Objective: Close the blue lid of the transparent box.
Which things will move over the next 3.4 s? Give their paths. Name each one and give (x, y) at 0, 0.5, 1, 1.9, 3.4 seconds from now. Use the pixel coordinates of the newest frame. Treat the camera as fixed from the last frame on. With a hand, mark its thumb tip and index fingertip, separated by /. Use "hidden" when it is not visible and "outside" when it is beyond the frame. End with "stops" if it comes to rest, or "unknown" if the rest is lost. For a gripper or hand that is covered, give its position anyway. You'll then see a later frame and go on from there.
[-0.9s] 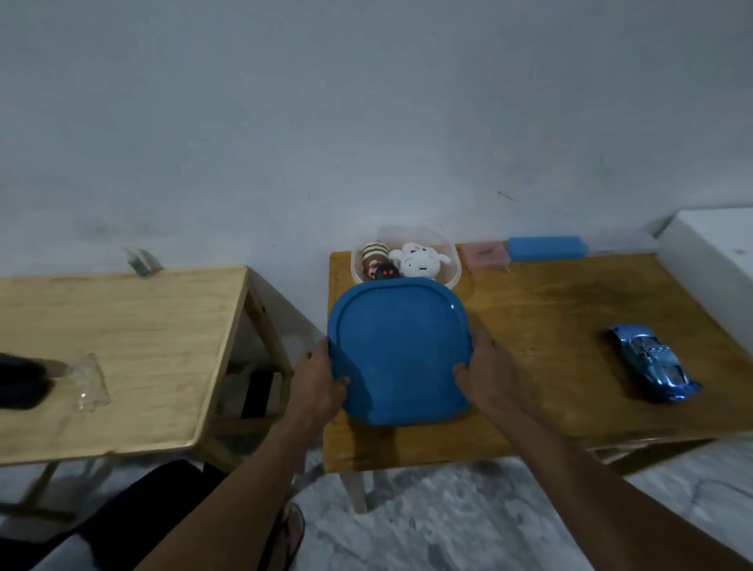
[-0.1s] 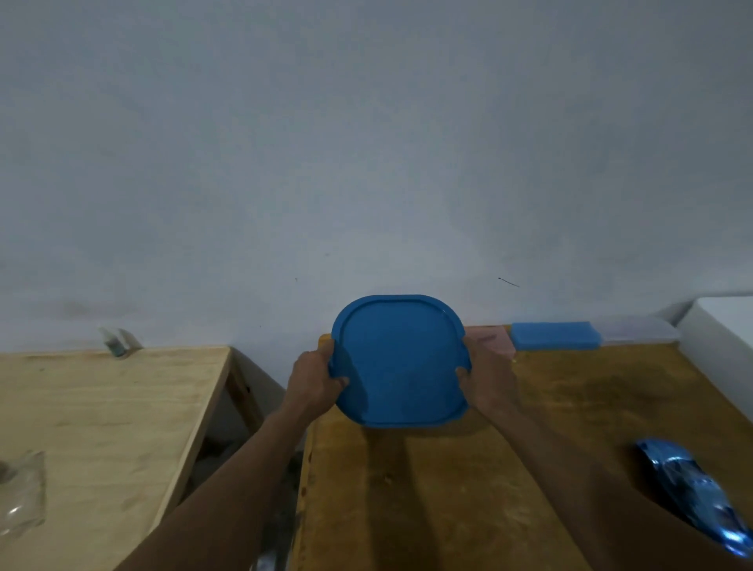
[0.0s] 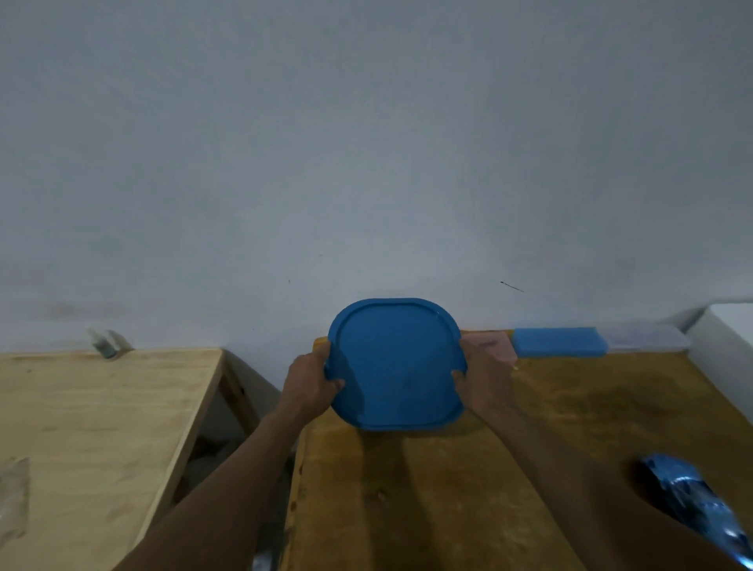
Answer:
left hand: (340, 377)/(331, 346) (346, 364)/(343, 343) (340, 366)/(336, 346) (347, 369)/(344, 325) (363, 392)/(364, 320)
right hand: (456, 365)/(455, 353) (447, 355)/(445, 349) (441, 356)/(443, 343) (430, 357)/(439, 332) (415, 382)/(409, 316)

